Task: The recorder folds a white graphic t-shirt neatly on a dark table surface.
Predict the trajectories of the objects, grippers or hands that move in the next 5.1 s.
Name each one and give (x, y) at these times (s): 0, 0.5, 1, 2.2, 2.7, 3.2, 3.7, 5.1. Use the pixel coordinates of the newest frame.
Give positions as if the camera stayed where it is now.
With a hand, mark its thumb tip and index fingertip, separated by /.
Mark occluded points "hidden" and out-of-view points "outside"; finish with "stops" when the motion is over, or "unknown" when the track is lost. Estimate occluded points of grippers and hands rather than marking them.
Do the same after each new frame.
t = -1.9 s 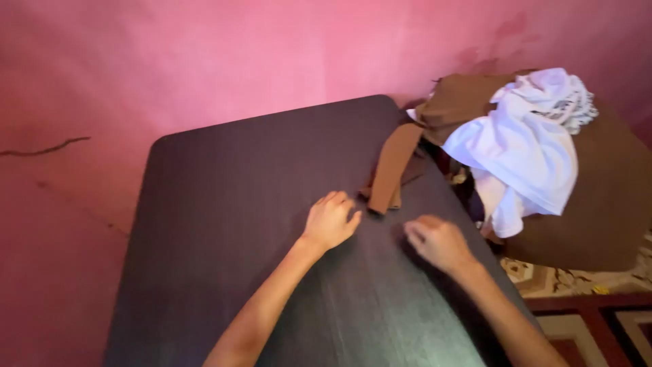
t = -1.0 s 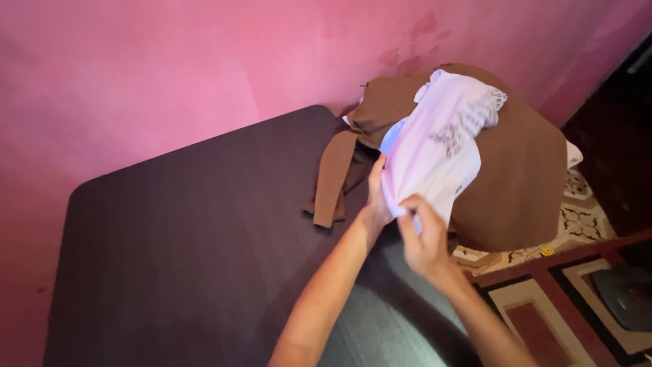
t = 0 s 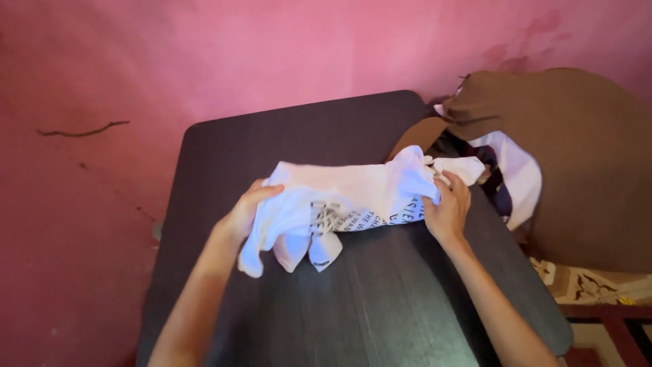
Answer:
white graphic t-shirt: (346, 201) (322, 210) (324, 213) hidden hidden (334, 201) (328, 248) (356, 287)
left hand: (287, 191)/(285, 184) (311, 213)/(292, 147) (321, 193)/(343, 170) unknown
right hand: (420, 196)/(431, 182) (360, 179)/(347, 164) (363, 237)/(355, 153) unknown

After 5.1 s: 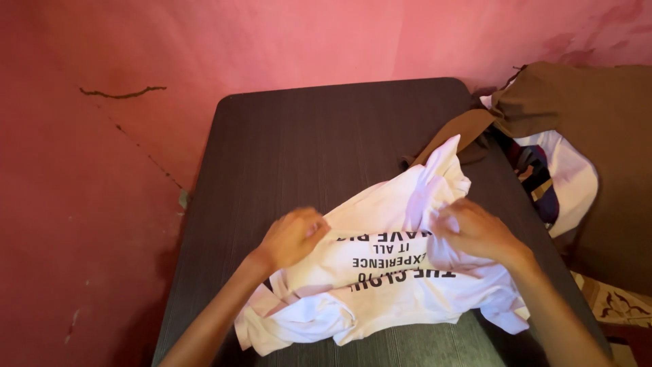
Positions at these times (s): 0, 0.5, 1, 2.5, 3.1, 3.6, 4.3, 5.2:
white graphic t-shirt: (387, 263) (373, 270) (362, 274) (344, 215) (356, 177) (358, 178) (351, 181) (361, 190)
brown long-sleeved garment: (461, 129) (461, 129) (504, 149) (510, 129) stops
left hand: (325, 232)/(319, 235) (303, 268)/(314, 264) (280, 269)/(291, 259) (272, 195)/(269, 184) (273, 186)/(263, 170) (253, 218)/(240, 216) (206, 200)/(208, 201) (293, 163)/(283, 146)
right hand: (443, 239)/(437, 219) (426, 163)/(432, 145) (519, 183)/(539, 197) (381, 226)/(394, 211) (439, 167)/(457, 133) (420, 204)/(436, 197) (477, 207)/(481, 153) (406, 177)/(401, 159)

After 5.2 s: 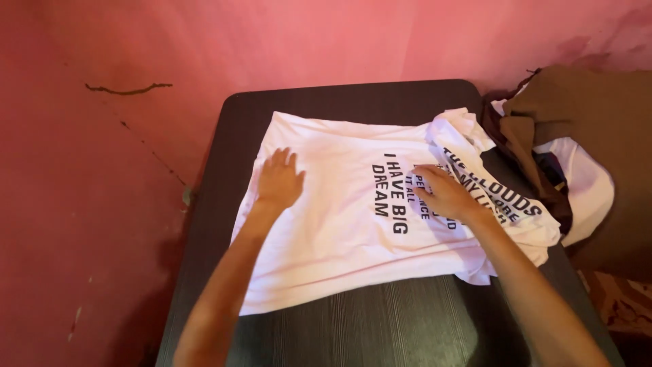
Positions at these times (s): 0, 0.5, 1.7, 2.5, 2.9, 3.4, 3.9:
white graphic t-shirt: (372, 204) (363, 196) (362, 189) (364, 193) (365, 189) stops
left hand: (303, 175)/(293, 156) (286, 173)/(269, 159) (240, 114)/(224, 94) (255, 168)/(249, 144) (312, 205)/(307, 187) (305, 200)/(302, 182) (322, 270)/(307, 268)
right hand: (419, 193)/(414, 174) (393, 184)/(391, 162) (467, 67)/(475, 57) (478, 161)/(493, 156) (448, 268)/(443, 259) (543, 360)/(514, 314) (496, 258)/(488, 244)

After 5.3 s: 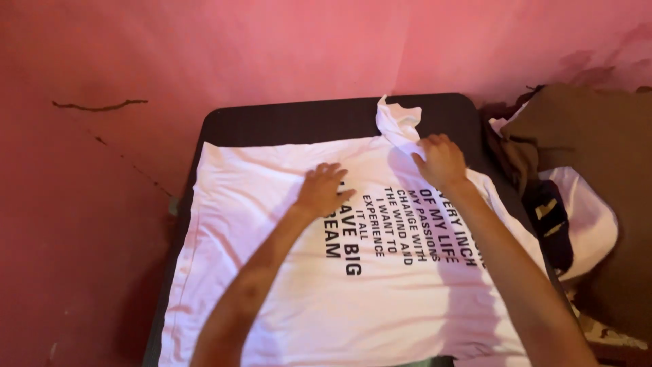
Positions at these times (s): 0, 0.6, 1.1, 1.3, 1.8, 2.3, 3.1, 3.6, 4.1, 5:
white graphic t-shirt: (351, 245) (353, 234) (350, 233) (348, 232) (349, 236) (347, 231) (349, 233) (337, 228) (339, 239) (334, 240)
left hand: (352, 194)/(346, 172) (359, 200)/(347, 175) (368, 139)/(356, 134) (377, 136)/(361, 129) (374, 76)/(374, 72) (363, 113)/(356, 112) (334, 130)/(330, 126) (237, 219)/(206, 196) (233, 232)/(202, 211) (232, 283)/(211, 251)
right hand: (415, 158)/(421, 148) (444, 121)/(445, 118) (426, 145)/(435, 145) (416, 156)/(432, 148) (429, 156)/(436, 141) (434, 145)/(439, 137) (440, 152)/(457, 140) (387, 209)/(400, 177) (406, 231)/(420, 199) (423, 288)/(426, 248)

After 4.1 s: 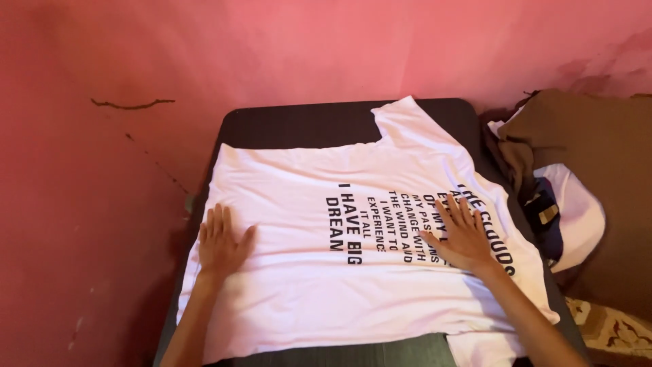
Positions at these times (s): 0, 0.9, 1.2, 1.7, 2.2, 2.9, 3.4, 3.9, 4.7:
white graphic t-shirt: (357, 240) (353, 239) (354, 243) (352, 252) (359, 254) (359, 247) (356, 245) (360, 249) (359, 243)
left hand: (256, 230)/(226, 209) (256, 278)/(235, 247) (258, 295)/(236, 258) (276, 314)/(261, 281) (296, 356)/(292, 334) outside/(205, 339) outside/(410, 359) (470, 358)/(466, 358) (448, 264)/(446, 265)
right hand: (421, 233)/(436, 203) (438, 288)/(441, 250) (443, 299)/(443, 255) (464, 357)/(464, 341) outside outside (518, 346)/(510, 336) (509, 327)/(515, 319) (547, 323)/(538, 318)

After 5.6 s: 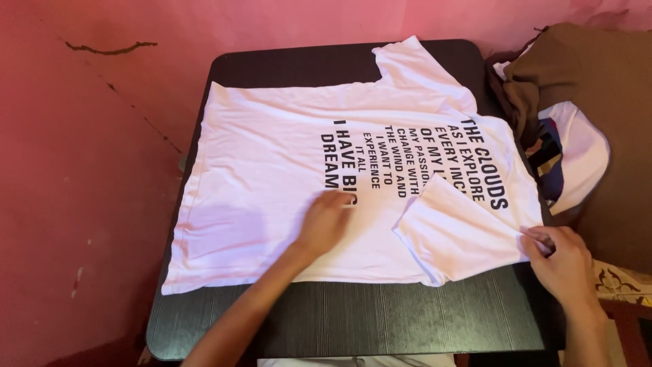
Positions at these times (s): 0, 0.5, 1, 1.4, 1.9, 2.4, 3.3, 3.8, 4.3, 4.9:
white graphic t-shirt: (357, 181) (352, 182) (352, 185) (347, 186) (349, 190) (351, 195) (350, 200) (348, 204) (355, 197) (350, 206)
left hand: (346, 211)/(352, 198) (247, 233)/(226, 203) (243, 243)/(222, 209) (219, 238)/(199, 210) (230, 245)/(195, 214) (277, 159)/(250, 155) (395, 82)/(381, 66) (394, 73)/(394, 66) (350, 148)/(362, 133) (382, 109)/(376, 102)
right hand: (527, 243)/(531, 235) (462, 249)/(471, 212) (467, 259)/(476, 221) (477, 232)/(485, 202) (471, 237)/(483, 206) (476, 187)/(478, 184) (451, 101)/(462, 100) (453, 112)/(458, 108) (459, 144)/(452, 137) (467, 131)/(467, 134)

